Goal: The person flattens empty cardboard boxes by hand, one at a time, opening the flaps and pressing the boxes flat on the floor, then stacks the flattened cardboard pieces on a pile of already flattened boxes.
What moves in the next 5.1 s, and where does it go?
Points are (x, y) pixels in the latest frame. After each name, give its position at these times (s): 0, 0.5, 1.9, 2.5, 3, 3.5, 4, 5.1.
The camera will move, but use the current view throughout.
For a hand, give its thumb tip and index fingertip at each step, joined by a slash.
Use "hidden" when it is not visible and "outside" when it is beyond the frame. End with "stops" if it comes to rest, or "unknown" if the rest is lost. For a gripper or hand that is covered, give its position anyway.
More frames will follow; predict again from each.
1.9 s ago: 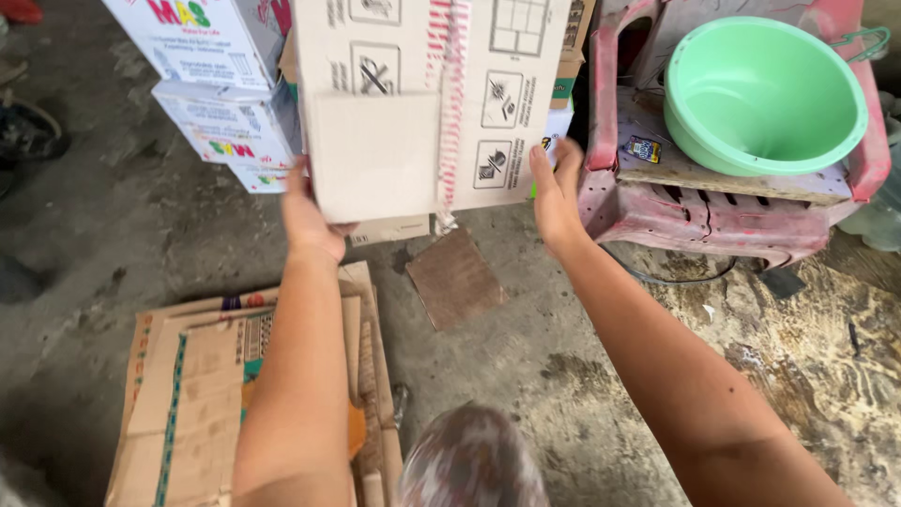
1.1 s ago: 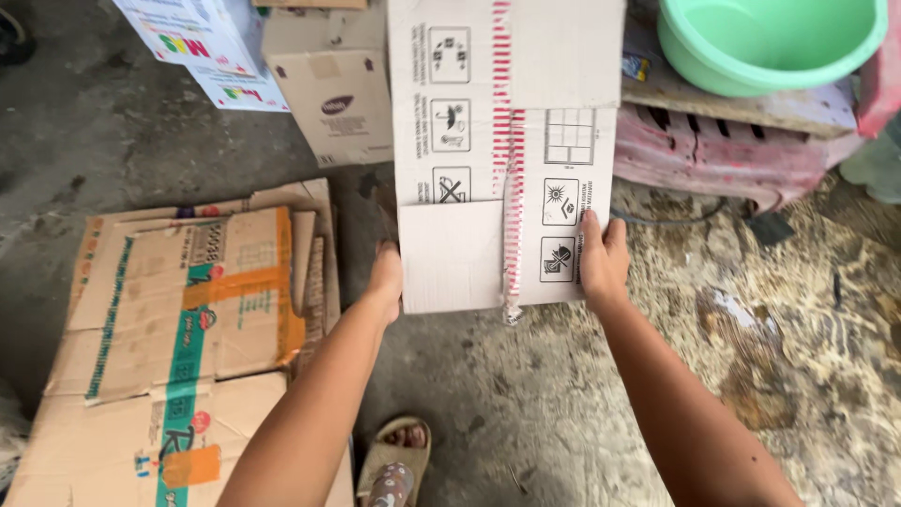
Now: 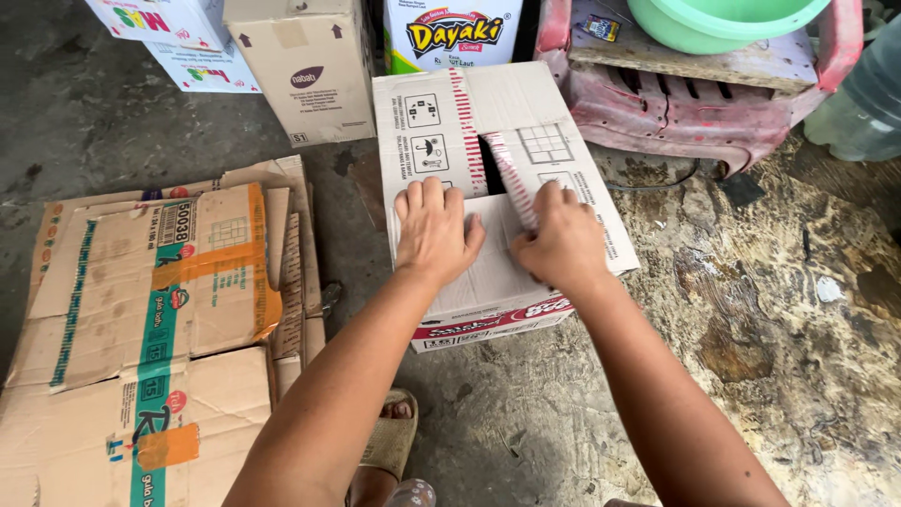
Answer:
white and red Kris Bee cardboard box: (496, 200) (501, 196) (495, 232) (510, 231) (499, 222) (499, 208) (504, 187) (519, 154)
left hand: (477, 220)/(455, 208) (478, 226)/(463, 220) (543, 285)/(534, 247) (520, 220)/(499, 199) (415, 143)/(405, 151) (433, 162)/(421, 156) (540, 266)/(555, 263) (465, 171)/(413, 110)
right hand: (530, 238)/(546, 205) (629, 173)/(633, 157) (628, 167)/(613, 152) (659, 213)/(673, 132) (671, 197)/(688, 151) (678, 193)/(692, 150) (720, 156)/(736, 144) (558, 182)/(569, 172)

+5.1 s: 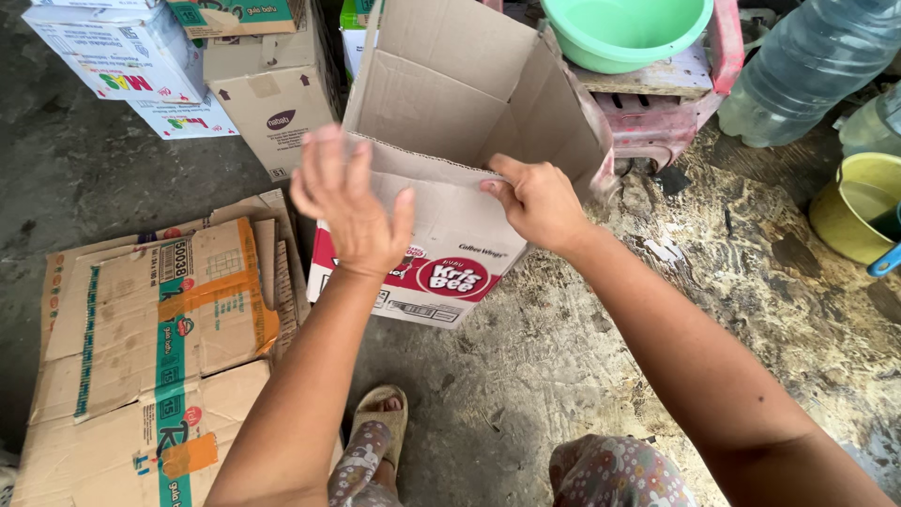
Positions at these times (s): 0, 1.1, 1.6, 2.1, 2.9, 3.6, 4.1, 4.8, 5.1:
white and red Kris Bee cardboard box: (453, 166) (463, 181) (478, 206) (502, 219) (564, 200) (587, 222) (594, 216) (581, 215) (560, 230)
left hand: (407, 184)/(355, 139) (367, 189)/(324, 196) (404, 198)/(350, 192) (391, 200)/(367, 201) (487, 234)/(499, 222) (486, 237)/(472, 225) (465, 191)/(456, 190) (459, 140)/(450, 138) (426, 138)/(419, 133)
right hand: (488, 185)/(496, 176) (560, 236)/(583, 222) (475, 190)/(477, 144) (469, 245)/(477, 213) (511, 214)/(523, 193) (507, 249)/(547, 218) (524, 258)/(554, 219) (525, 201)/(510, 155) (513, 205)/(525, 162)

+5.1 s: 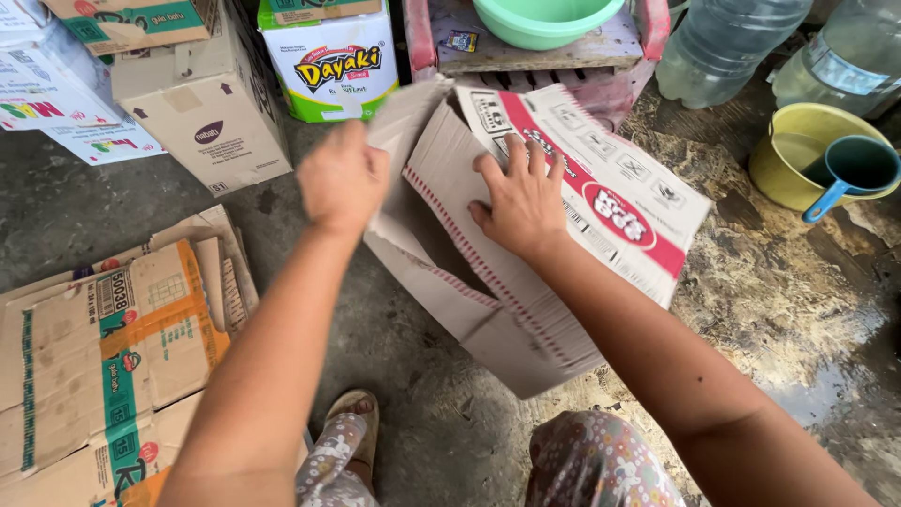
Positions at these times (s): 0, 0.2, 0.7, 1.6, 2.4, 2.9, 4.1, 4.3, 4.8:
white and red Kris Bee cardboard box: (528, 232) (522, 230) (519, 228) (525, 224) (523, 175) (450, 125) (396, 201) (386, 208) (386, 263)
left hand: (367, 146)/(358, 141) (344, 133)/(335, 137) (332, 139)/(316, 124) (407, 226)/(367, 203) (401, 172)/(391, 144) (345, 133)/(329, 81) (302, 260)/(315, 269) (302, 257)/(315, 263) (259, 287)/(279, 288)
right hand: (475, 210)/(482, 161) (473, 225)/(496, 155) (474, 238)/(494, 149) (501, 193)/(504, 178) (504, 190)/(512, 151) (573, 100)/(572, 58) (538, 196)/(529, 162) (473, 190)/(481, 94) (423, 134)/(437, 128)

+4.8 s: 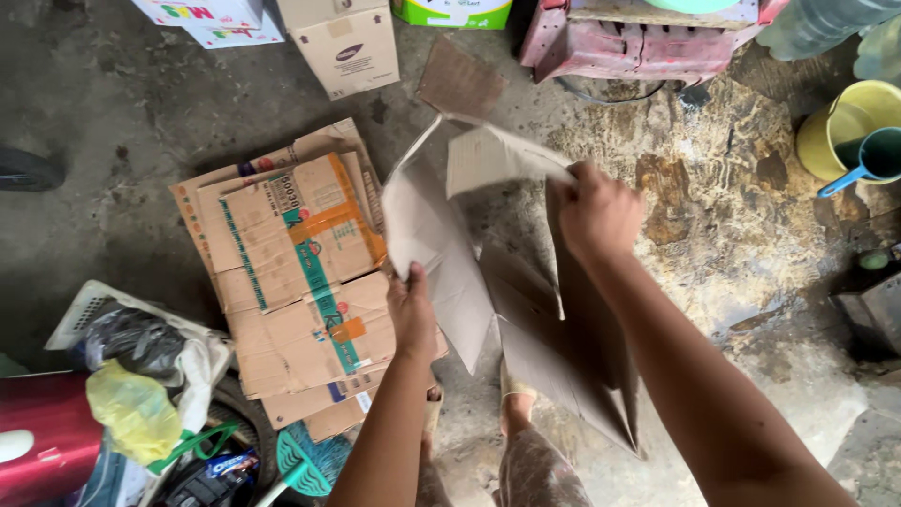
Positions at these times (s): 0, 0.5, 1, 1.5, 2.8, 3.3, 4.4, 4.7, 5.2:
white and red Kris Bee cardboard box: (507, 268) (408, 250) (319, 268) (257, 303) (322, 272) (321, 264) (300, 310) stops
left hand: (416, 262)/(417, 251) (381, 295)/(393, 277) (258, 304)/(266, 290) (111, 324)/(103, 323) (384, 283)/(387, 279) (384, 292)/(385, 288) (460, 143)/(464, 148) (476, 65)/(480, 71) outside
right hand: (558, 178)/(568, 171) (355, 293)/(373, 262) (368, 330)/(370, 311) (340, 355)/(342, 338) (474, 285)/(476, 279) (441, 312)/(447, 300) (564, 115)/(556, 114) (582, 59)/(573, 61) outside

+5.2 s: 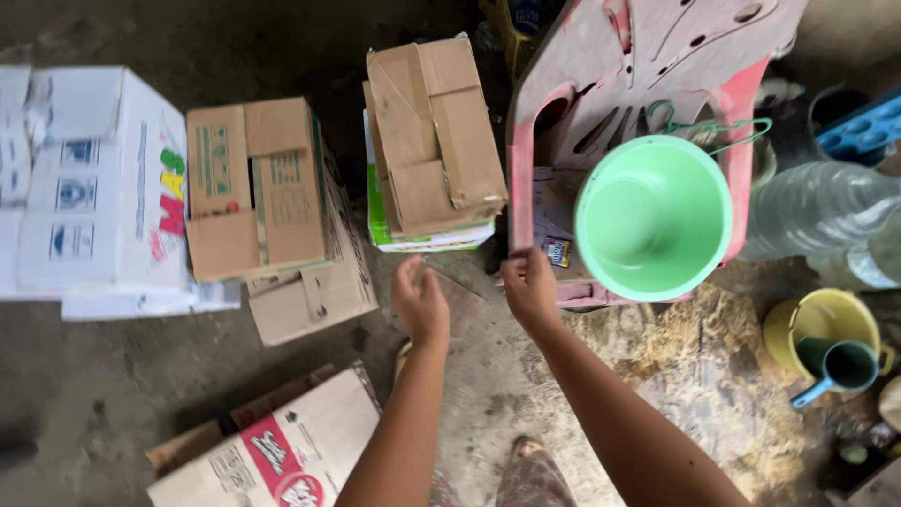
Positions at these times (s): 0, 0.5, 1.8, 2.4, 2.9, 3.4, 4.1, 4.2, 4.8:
small brown cardboard box with black print: (434, 134) (444, 133) (440, 157) (448, 145) (456, 151) (493, 126) (439, 150) (432, 152) (429, 153)
left hand: (429, 267)/(418, 256) (455, 236)/(427, 167) (426, 254)/(437, 249) (459, 181)/(447, 168) (371, 190)/(362, 198) (398, 218)/(372, 212) (391, 198)/(391, 210) (383, 202)/(379, 208) (365, 205)/(334, 204)
right hand: (506, 265)/(514, 257) (462, 215)/(508, 179) (515, 191)/(517, 199) (490, 199)/(496, 200) (558, 208)/(547, 210) (573, 148)/(566, 151) (425, 229)/(421, 220) (462, 200)/(468, 190) (531, 190)/(540, 189)

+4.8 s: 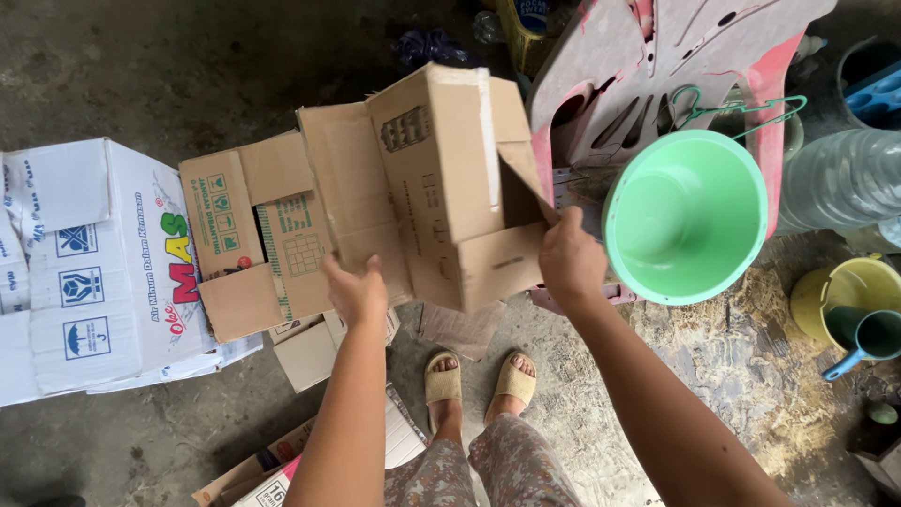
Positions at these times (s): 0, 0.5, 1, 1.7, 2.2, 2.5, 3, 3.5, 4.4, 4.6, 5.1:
small brown cardboard box with black print: (436, 190) (428, 185) (450, 186) (462, 185) (464, 193) (458, 185) (403, 186) (364, 239) (498, 364) (526, 385) (481, 452)
left hand: (373, 259)/(339, 259) (506, 270)/(473, 209) (469, 284)/(451, 236) (491, 330)/(462, 316) (407, 264)/(389, 254) (380, 274)/(392, 264) (357, 244)/(372, 233) (330, 267)/(356, 249) (414, 366)/(437, 350) (440, 408)/(452, 384) (431, 502)/(404, 489)
right hand: (556, 228)/(566, 225) (542, 236)/(550, 231) (560, 229)/(567, 226) (558, 229)/(566, 227) (568, 237)/(573, 233) (595, 224)/(593, 220) (514, 252)/(508, 238) (453, 288)/(455, 286) (600, 362)/(571, 349) (618, 388)/(609, 353) (568, 442)/(565, 421)

